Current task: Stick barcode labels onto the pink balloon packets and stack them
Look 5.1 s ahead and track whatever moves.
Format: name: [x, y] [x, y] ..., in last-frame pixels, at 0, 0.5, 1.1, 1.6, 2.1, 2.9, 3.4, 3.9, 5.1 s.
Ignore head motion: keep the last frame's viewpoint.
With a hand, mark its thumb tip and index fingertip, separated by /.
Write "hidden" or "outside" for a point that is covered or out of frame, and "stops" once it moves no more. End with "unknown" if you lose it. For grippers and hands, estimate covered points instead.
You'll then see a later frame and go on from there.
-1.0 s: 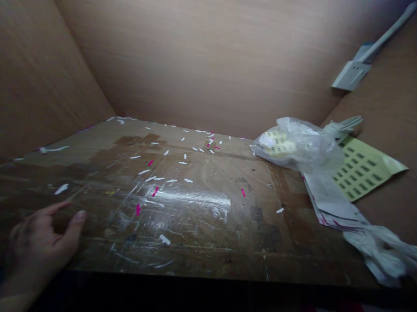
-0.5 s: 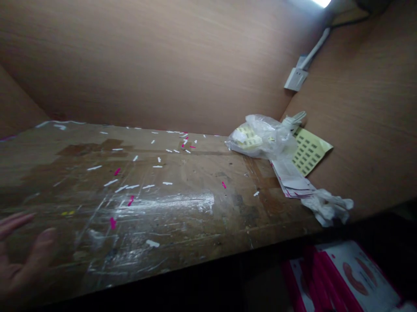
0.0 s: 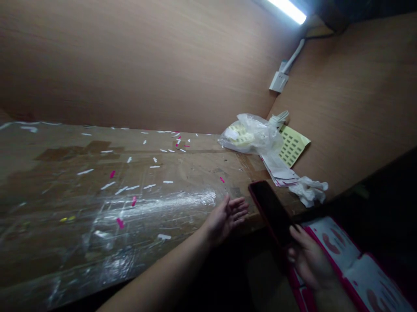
smartphone in red case: [272, 215] [220, 212] [219, 211] [217, 213] [218, 213] [261, 190] [270, 190] [280, 190] hidden
left hand: [231, 193]/[246, 201] [200, 188]/[229, 193] [198, 187]/[231, 194] stops
right hand: [291, 226]/[286, 225] [238, 230]/[233, 223] [236, 236]/[232, 224] [235, 240]/[231, 225] [232, 245]/[232, 226] [268, 208]/[270, 201] unknown

